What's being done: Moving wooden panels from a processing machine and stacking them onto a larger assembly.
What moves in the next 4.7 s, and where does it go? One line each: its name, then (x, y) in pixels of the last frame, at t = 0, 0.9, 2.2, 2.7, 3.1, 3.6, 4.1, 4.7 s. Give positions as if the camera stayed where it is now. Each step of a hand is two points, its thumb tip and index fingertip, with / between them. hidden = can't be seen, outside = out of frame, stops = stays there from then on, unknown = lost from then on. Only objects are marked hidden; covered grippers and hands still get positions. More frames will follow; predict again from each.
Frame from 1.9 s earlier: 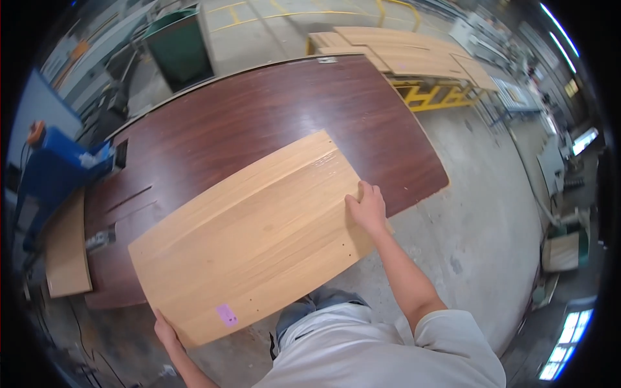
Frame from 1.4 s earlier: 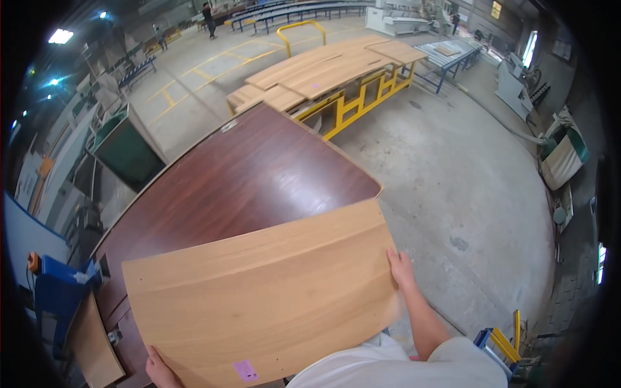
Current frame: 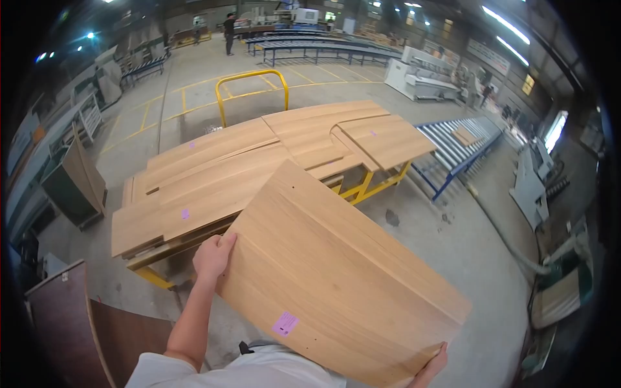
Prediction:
light wood panel with drill holes: (335, 281) (358, 123) (338, 129) (261, 129) stops
narrow light wood panel with purple sticker: (209, 148) (209, 148) (209, 148) (209, 148) (217, 156) (197, 165) (172, 175) (158, 179)
left hand: (231, 236)/(222, 245) (306, 173)/(300, 186) (322, 180)/(314, 192) (295, 188)/(281, 190) (279, 180)/(261, 176) (282, 184)/(264, 180) (246, 185)/(241, 183) (149, 256)/(145, 272)
right hand: (446, 343)/(436, 345) (418, 141)/(424, 149) (375, 145)/(379, 142) (330, 147)/(330, 143) (273, 140)/(278, 140) (241, 145)/(248, 140) (211, 157)/(218, 150) (201, 164)/(206, 154)

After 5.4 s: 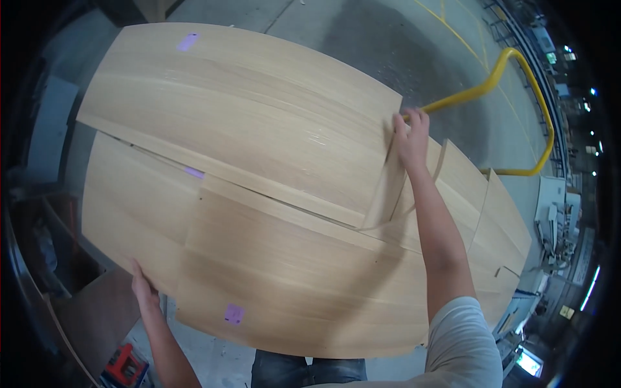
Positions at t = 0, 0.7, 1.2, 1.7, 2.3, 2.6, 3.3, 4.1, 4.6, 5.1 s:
narrow light wood panel with purple sticker: (238, 116) (250, 113) (240, 117) (243, 125) (245, 122) (254, 127) (221, 113) (224, 108) (220, 75) (220, 75)
left hand: (133, 258)/(144, 259) (132, 261)/(140, 258) (154, 188)/(136, 170) (162, 150)/(152, 127) (166, 158)/(160, 136) (173, 155)/(167, 137) (174, 160)/(164, 148) (169, 159)/(161, 149) (185, 308)/(185, 300) outside/(244, 387)
right hand: (391, 122)/(401, 111) (385, 229)/(396, 233) (379, 130)/(393, 114) (361, 103)/(382, 88) (360, 103)/(384, 86) (371, 107)/(391, 90) (357, 87)/(378, 90) (343, 138)/(362, 119) (341, 264)/(350, 244) (306, 361)/(312, 344)

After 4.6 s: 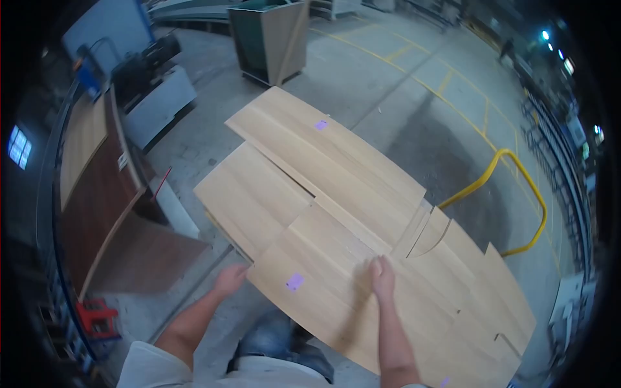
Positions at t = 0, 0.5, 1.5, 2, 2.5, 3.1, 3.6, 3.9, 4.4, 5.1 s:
light wood panel with long groove: (82, 145) (82, 145) (82, 145) (104, 202) (126, 253) (182, 303) (199, 312) (221, 329) (324, 382) (453, 365)
left hand: (244, 277)/(244, 273) (224, 387)/(226, 387) (69, 267)/(66, 268) (77, 277)/(78, 284) (120, 343)/(130, 346) (81, 298)/(82, 298) (92, 281)/(101, 288) (92, 282)/(92, 288) (185, 312)/(176, 305) (389, 315)/(362, 316)
right hand: (372, 266)/(378, 259) (317, 355)/(325, 345) (102, 206)/(108, 194) (111, 218)/(116, 199) (153, 325)/(160, 316) (260, 380)/(266, 373) outside outside outside outside

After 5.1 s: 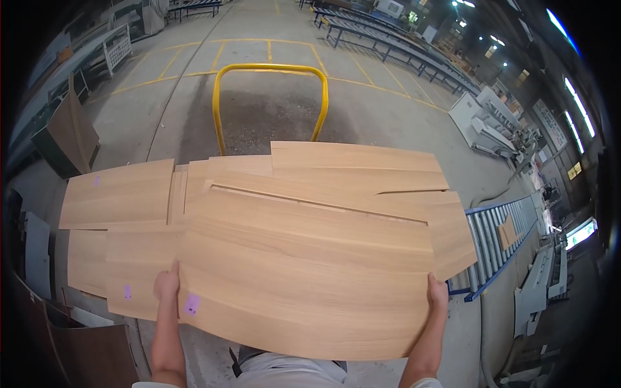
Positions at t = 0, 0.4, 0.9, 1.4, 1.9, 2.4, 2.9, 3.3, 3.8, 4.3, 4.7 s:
light wood panel with drill holes: (326, 259) (326, 259) (326, 259) (359, 248) (352, 257) (349, 259) (349, 262) (353, 275) (351, 264) (358, 258) (357, 264)
light wood panel with long groove: (306, 262) (351, 220) (350, 186) (347, 185) (347, 185) (347, 185) (347, 185) (347, 185) (347, 185) (347, 185) (341, 181)
left hand: (176, 261)/(171, 278) (246, 237)/(234, 254) (267, 210)/(254, 219) (292, 275)/(273, 275) (304, 294)/(286, 295) (289, 302)/(286, 306) (293, 317)/(290, 319) (294, 328)/(291, 329) (294, 316)/(291, 317) (288, 268)/(276, 266) (280, 212)/(264, 208)
right hand: (430, 273)/(430, 281) (432, 223)/(434, 232) (415, 187)/(417, 190) (414, 242)/(420, 236) (413, 257)/(423, 247) (413, 258)/(422, 248) (417, 272)/(425, 262) (420, 289)/(427, 278) (419, 276)/(426, 266) (422, 241)/(427, 237) (415, 202)/(423, 202)

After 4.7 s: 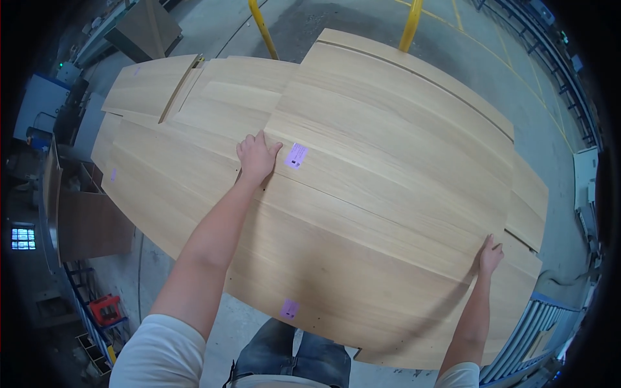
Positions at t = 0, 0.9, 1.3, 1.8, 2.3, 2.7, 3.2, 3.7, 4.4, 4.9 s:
light wood panel with drill holes: (347, 275) (347, 275) (347, 275) (316, 265) (265, 276) stops
light wood panel with corner sticker: (170, 189) (170, 189) (170, 189) (170, 189) (170, 189) (174, 188) (163, 184) (153, 185) (108, 188) (108, 188)
light wood panel with long groove: (396, 141) (384, 147) stops
left hand: (277, 146)/(259, 133) (251, 204)/(228, 178) (251, 203)/(234, 177) (243, 203)/(232, 182) (185, 222)/(174, 218) (172, 243)/(185, 240) (174, 250)/(183, 247) (179, 245)/(192, 242) (164, 331)/(170, 332) (82, 286)/(85, 287)
right hand: (489, 236)/(500, 243) (485, 241)/(498, 243) (481, 254)/(495, 254) unknown

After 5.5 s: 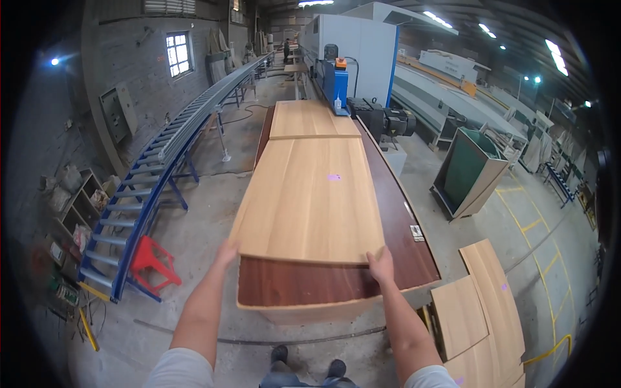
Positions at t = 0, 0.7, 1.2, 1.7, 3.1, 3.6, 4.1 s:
wide light wood panel with purple sticker: (310, 197) (311, 269) (348, 335) (363, 358) (484, 386) (488, 381) (488, 382)
left hand: (236, 242)/(229, 242) (242, 356)/(242, 359) (249, 262)/(245, 260) (268, 256)/(258, 258) (484, 324)/(469, 326) (490, 322)/(479, 320) (469, 347)/(478, 333)
right hand: (367, 254)/(380, 249) (351, 355)/(360, 353) outside outside unknown

